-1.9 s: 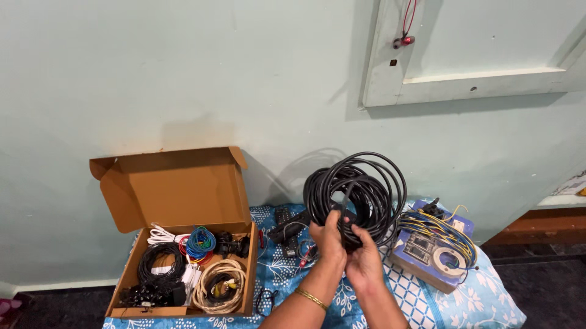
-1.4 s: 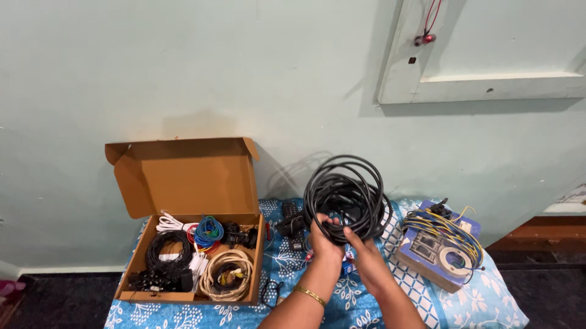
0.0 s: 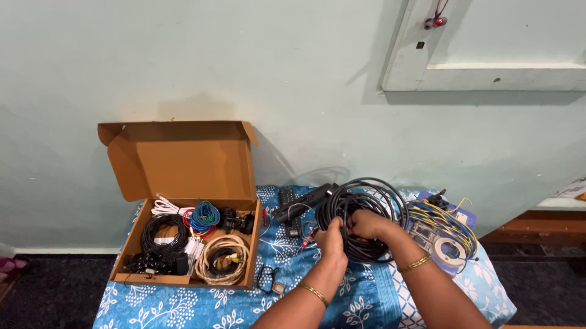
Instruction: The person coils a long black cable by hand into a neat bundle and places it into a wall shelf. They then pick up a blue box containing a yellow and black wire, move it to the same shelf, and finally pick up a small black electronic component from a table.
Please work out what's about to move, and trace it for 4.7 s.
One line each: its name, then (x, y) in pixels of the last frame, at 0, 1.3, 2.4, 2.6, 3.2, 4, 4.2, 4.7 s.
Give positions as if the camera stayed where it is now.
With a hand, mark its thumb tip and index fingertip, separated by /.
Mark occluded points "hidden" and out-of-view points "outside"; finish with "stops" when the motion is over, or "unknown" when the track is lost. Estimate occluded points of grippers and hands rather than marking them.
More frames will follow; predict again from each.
long black coiled cable: (361, 218) (370, 205) (371, 187) (375, 189) (380, 191) (386, 198) (382, 202) (394, 199)
left hand: (339, 219)/(340, 224) (345, 206)/(347, 213) (350, 192)/(351, 194) (351, 191)/(353, 194) (355, 183)/(334, 191) (363, 218)/(368, 198) (367, 215)/(370, 200) (380, 210)/(382, 194)
right hand: (348, 232)/(348, 232) (357, 213)/(363, 212) (365, 203)/(366, 197) (358, 223)/(362, 192) (364, 232)/(366, 200) (389, 234)/(382, 206) (383, 223)/(388, 188) (378, 191)/(380, 185)

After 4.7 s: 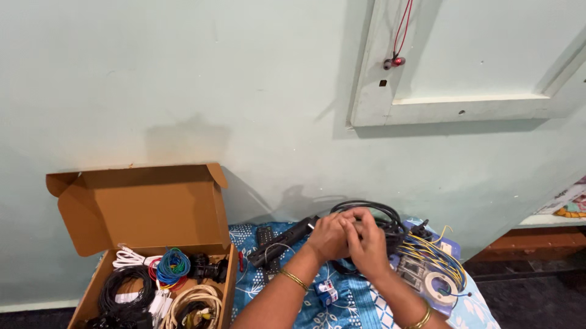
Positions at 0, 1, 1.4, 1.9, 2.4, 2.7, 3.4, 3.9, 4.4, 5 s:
long black coiled cable: (368, 228) (358, 231) (357, 229) (357, 223) (345, 234) (347, 240) (342, 236) (330, 229) (335, 238) (337, 248)
left hand: (355, 240)/(357, 222) (345, 235)/(349, 220) (343, 238)/(347, 219) (339, 235)/(348, 212) (325, 243)/(331, 163) (325, 235)/(322, 183) (324, 237)/(319, 211) (316, 216)/(303, 209) (315, 226)/(309, 212) (319, 235)/(319, 212)
right hand: (351, 222)/(354, 215) (352, 240)/(361, 221) (349, 243)/(356, 221) (346, 243)/(356, 218) (373, 231)/(360, 205) (381, 232)/(364, 204) (371, 228)/(365, 202) (353, 218)/(360, 227) (346, 235)/(354, 231) (348, 253)/(348, 206)

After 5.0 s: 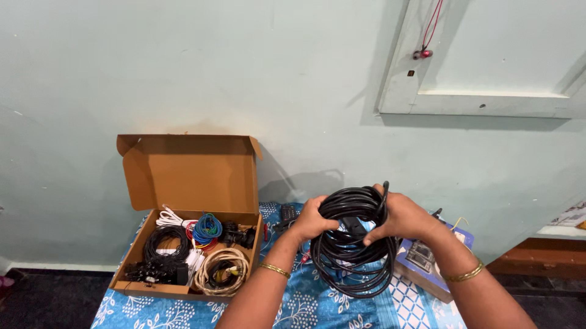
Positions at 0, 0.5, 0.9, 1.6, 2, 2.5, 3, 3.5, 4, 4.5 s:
long black coiled cable: (354, 236) (353, 209) (353, 203) (353, 202) (333, 194) (333, 198) (291, 199) (217, 221) (100, 245) (42, 254)
left hand: (338, 223)/(339, 202) (336, 222)/(309, 177) (323, 220)/(318, 182) (341, 205)/(335, 196) (312, 199)/(314, 194) (306, 204)/(310, 199) (264, 210)/(267, 200) (186, 238)/(191, 228) (62, 260)/(74, 257) outside/(9, 266)
right hand: (365, 239)/(367, 196) (367, 205)/(385, 190) (368, 212)/(376, 204) (363, 206)/(367, 205) (361, 203)/(384, 200) (386, 185)/(358, 180) (315, 195)/(311, 177) (243, 207)/(236, 203) (131, 228)/(127, 222) (72, 232)/(78, 217)

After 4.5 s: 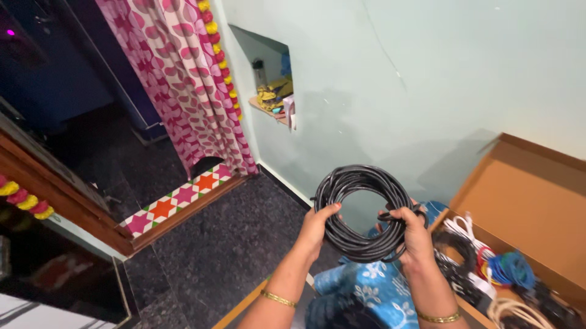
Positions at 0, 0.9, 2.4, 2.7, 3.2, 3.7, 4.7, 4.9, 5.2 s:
long black coiled cable: (363, 213) (293, 133) (273, 101) (281, 96) (300, 98) (299, 96) (291, 87) stops
left hand: (336, 204)/(339, 206) (276, 129)/(283, 133) (270, 107)/(272, 112) (277, 100)/(280, 109) (295, 106)/(289, 92) (295, 110)/(291, 92) (259, 93)/(266, 83) (252, 88)/(258, 75) (241, 86)/(247, 71)
right hand: (395, 212)/(397, 199) (319, 138)/(329, 133) (281, 107)/(297, 107) (291, 102)/(300, 97) (306, 110)/(318, 101) (305, 109)/(316, 102) (260, 102)/(273, 89) (257, 97)/(270, 84) (250, 96)/(263, 80)

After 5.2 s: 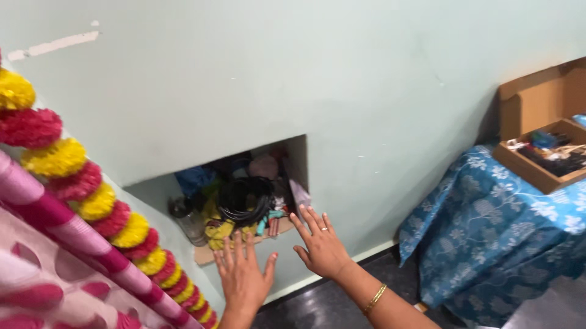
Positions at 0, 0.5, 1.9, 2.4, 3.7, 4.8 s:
left hand: (275, 252)/(247, 230) (354, 250)/(323, 219) (464, 246)/(430, 222) (485, 206)/(452, 187) (568, 163)/(544, 147) outside
right hand: (297, 247)/(295, 213) (394, 254)/(394, 216) (523, 244)/(519, 205) (505, 205)/(501, 172) (560, 164)/(555, 135) outside

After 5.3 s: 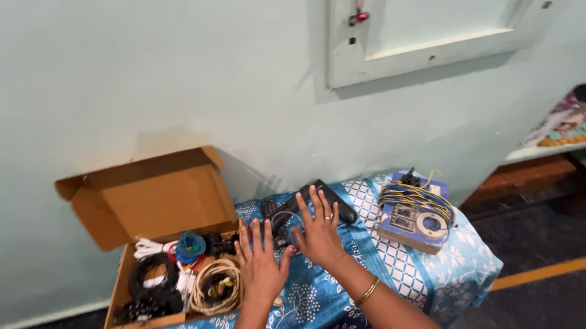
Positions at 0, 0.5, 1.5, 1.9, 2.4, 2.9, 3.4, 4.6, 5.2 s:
blue socket box wrapped in yellow and black wire: (415, 213) (415, 213) (431, 204) (427, 185) (414, 201) (421, 199) (412, 206) (443, 178) (469, 156)
left hand: (289, 247)/(265, 221) (315, 235)/(293, 208) (413, 203)/(387, 206) (405, 207)/(408, 182) (394, 203)/(378, 204) (404, 195)/(379, 185) (386, 209)/(378, 201) (401, 180)/(375, 172) (392, 167)/(393, 151)
right hand: (293, 230)/(299, 195) (335, 209)/(347, 177) (433, 179)/(430, 174) (452, 167)/(449, 155) (408, 190)/(406, 180) (413, 192)/(410, 185) (418, 197)/(407, 187) (469, 158)/(444, 155) (540, 194)/(518, 183)

